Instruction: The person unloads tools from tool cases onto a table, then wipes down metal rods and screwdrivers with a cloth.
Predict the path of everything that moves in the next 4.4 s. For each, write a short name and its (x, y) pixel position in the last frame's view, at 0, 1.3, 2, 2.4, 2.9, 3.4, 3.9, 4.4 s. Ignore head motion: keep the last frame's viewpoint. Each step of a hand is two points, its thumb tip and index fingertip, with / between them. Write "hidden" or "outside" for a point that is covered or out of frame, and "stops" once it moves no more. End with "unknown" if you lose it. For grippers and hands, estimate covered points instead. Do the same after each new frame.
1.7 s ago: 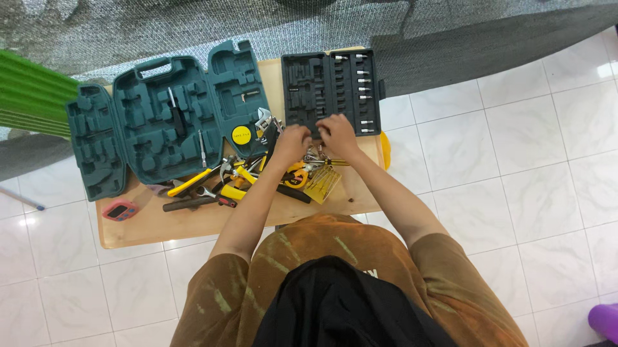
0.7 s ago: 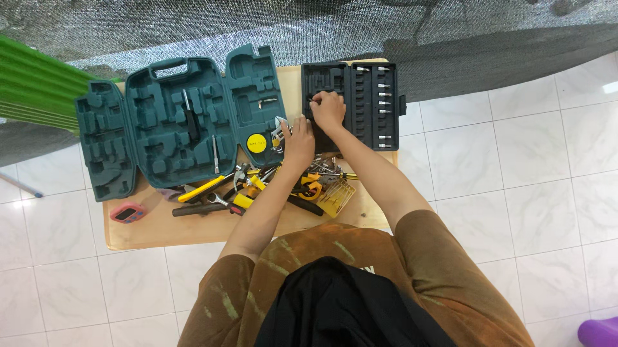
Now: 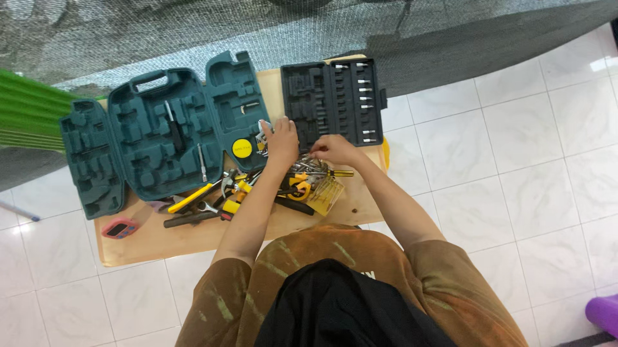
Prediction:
chrome bit socket: (361, 65) (361, 65) (361, 65) (362, 66) (361, 64) (348, 62) hidden hidden
left hand: (296, 141)/(291, 119) (319, 141)/(312, 112) (321, 141)/(312, 112) (320, 141)/(313, 112) (320, 140)/(312, 112) (319, 140)/(312, 112) (303, 132)/(308, 111) (304, 131)/(309, 109)
right hand: (318, 153)/(317, 151) (344, 66)/(344, 62) (342, 126)/(343, 124) (365, 73)/(367, 67) (361, 63)/(369, 65) (351, 60)/(354, 63) (340, 115)/(341, 109) (349, 86)/(363, 77)

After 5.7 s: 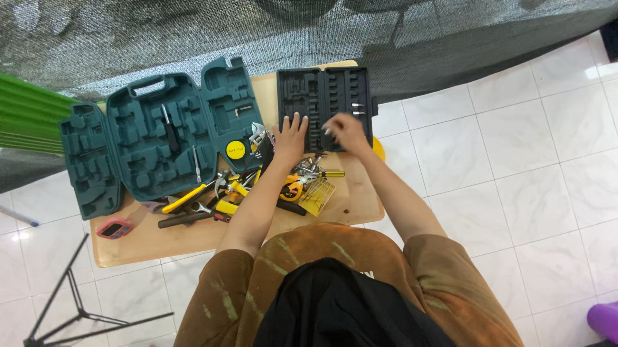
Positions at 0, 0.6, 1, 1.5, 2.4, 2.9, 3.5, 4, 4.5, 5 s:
chrome bit socket: (361, 145) (361, 145) (361, 145) (361, 145) (361, 145) (361, 145) (357, 141) (354, 139) (332, 147) hidden
left hand: (298, 140)/(304, 117) (297, 140)/(304, 117) (296, 140)/(304, 117) (297, 140)/(304, 117) (300, 141)/(305, 116) (300, 141)/(306, 116) (295, 142)/(303, 117) (295, 142)/(303, 116) (296, 142)/(303, 118) (272, 125)/(266, 107)
right hand: (329, 126)/(328, 126) (363, 114)/(359, 97) (363, 110)/(363, 102) (360, 107)/(360, 96) (311, 167)/(306, 159) (359, 147)/(364, 134) (353, 141)/(361, 132) (353, 135)/(358, 129) (333, 140)/(330, 135) (368, 128)/(371, 113)

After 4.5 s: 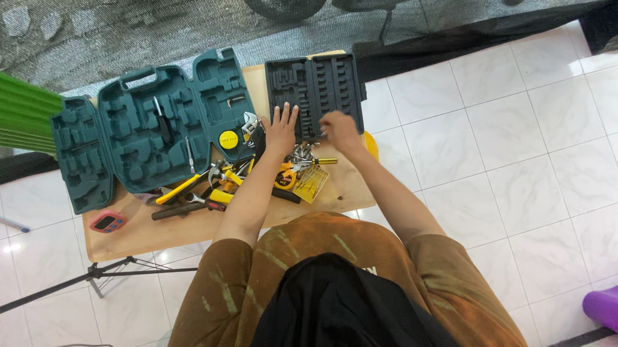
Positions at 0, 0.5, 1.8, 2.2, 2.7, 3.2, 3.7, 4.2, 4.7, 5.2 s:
black socket case: (314, 97) (314, 97) (305, 95) (306, 94) (291, 91) stops
short metal extension bar: (236, 99) (236, 99) (236, 99) (236, 99) (236, 99) (227, 104) (218, 108) (221, 95) (244, 107) (265, 141)
left hand: (289, 131)/(295, 107) (264, 114)/(258, 97) (262, 131)/(251, 124) (257, 130)/(249, 123) (202, 139)/(196, 129) (215, 157)/(208, 143) (209, 149)/(209, 141) (209, 158)/(215, 141) (208, 153)/(215, 140) (232, 157)/(223, 140)
right hand: (325, 127)/(322, 122) (360, 115)/(361, 100) (357, 118)/(357, 97) (344, 114)/(348, 92) (251, 132)/(245, 116) (210, 123)/(209, 112) (221, 110)/(217, 103) (226, 105)/(222, 97) (242, 113)/(245, 109) (263, 147)/(265, 142)

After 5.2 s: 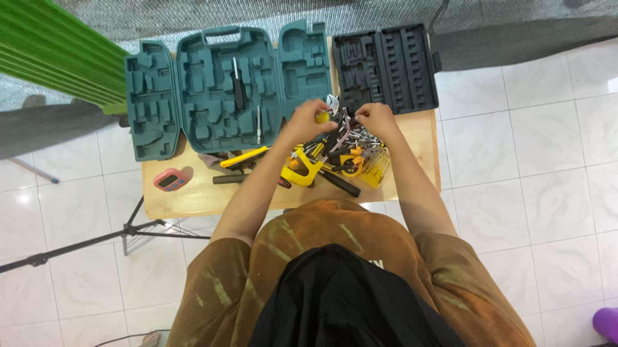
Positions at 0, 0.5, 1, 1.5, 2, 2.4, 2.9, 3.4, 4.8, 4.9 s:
black-handled screwdriver: (238, 85) (238, 85) (238, 85) (238, 79) (334, 106) (348, 133) (364, 124) (365, 128) hidden hidden
adjustable wrench: (333, 118) (333, 118) (333, 118) (333, 118) (333, 118) (333, 118) (333, 118) (333, 118) (330, 96) (333, 96)
hex key set in yellow holder: (321, 113) (321, 113) (321, 113) (321, 113) (321, 113) (321, 113) (321, 113) (316, 114) (315, 141) (313, 141)
left hand: (333, 125)/(324, 106) (334, 124)/(327, 108) (248, 112)/(237, 99) (236, 94)/(227, 93) (290, 133)/(287, 117) (257, 127)/(249, 114) (313, 122)/(307, 114) (316, 120)/(310, 118) (312, 139)/(311, 135) (309, 138)/(309, 125)
right hand: (355, 120)/(356, 116) (356, 121)/(357, 119) (277, 111)/(278, 101) (274, 119)/(271, 103) (322, 107)/(322, 96) (347, 144)/(342, 135) (363, 132)/(362, 123) (361, 136)/(360, 119) (320, 97)/(334, 77) (322, 95)/(337, 76)

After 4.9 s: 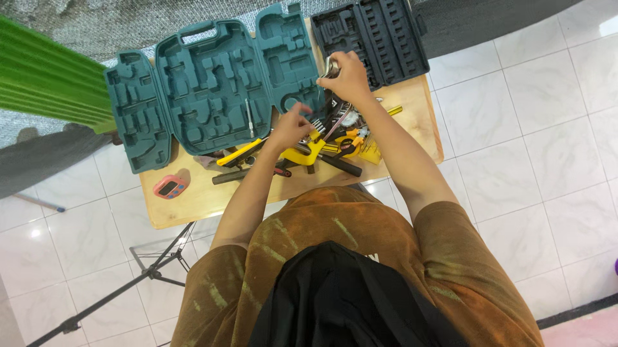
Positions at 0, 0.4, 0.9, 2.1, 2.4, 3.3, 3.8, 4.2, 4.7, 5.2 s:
adjustable wrench: (329, 83) (372, 65) (407, 125) (412, 133) stops
left hand: (311, 128)/(309, 115) (316, 132)/(319, 113) (323, 130)/(323, 123) (301, 120)/(302, 110) (310, 123)/(313, 111) (299, 118)/(303, 108) (295, 115)/(298, 102) (274, 116)/(268, 111) (231, 144)/(223, 136) (221, 152)/(203, 146)
right hand: (319, 82)/(331, 61) (378, 47)/(399, 30) (401, 105)/(413, 89) (324, 119)/(329, 116) (315, 104)/(319, 104) (313, 111)/(316, 89) (307, 108)/(316, 81) (305, 109)/(312, 84) (301, 115)/(308, 90) (300, 115)/(307, 90)

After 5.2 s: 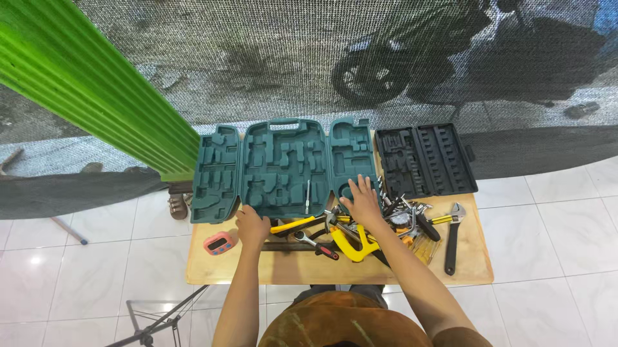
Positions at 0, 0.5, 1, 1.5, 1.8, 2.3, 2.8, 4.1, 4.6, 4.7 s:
metal extension rod: (308, 197) (308, 197) (308, 197) (308, 197) (308, 197) (308, 197) (307, 190) (338, 174) (325, 165) (312, 173)
beige and mauve cloth: hidden hidden (279, 216) (269, 205) (284, 188) (349, 169) (359, 173) (334, 176) (323, 176) (318, 184)
left hand: (263, 218)/(250, 210) (263, 212)/(252, 199) (271, 200)/(265, 189) (261, 198)/(255, 185) (270, 187)/(260, 168) (310, 194)/(305, 187) (306, 203)/(304, 199) (331, 194)/(337, 197) (322, 192)/(313, 176) (307, 186)/(300, 173)
right hand: (342, 199)/(351, 179) (343, 194)/(351, 175) (334, 196)/(337, 182) (278, 229)/(282, 218) (294, 196)/(296, 192) (372, 158)/(363, 151) (384, 162)/(374, 154) (339, 173)/(333, 168) (330, 176)/(324, 172) (325, 177)/(321, 175)

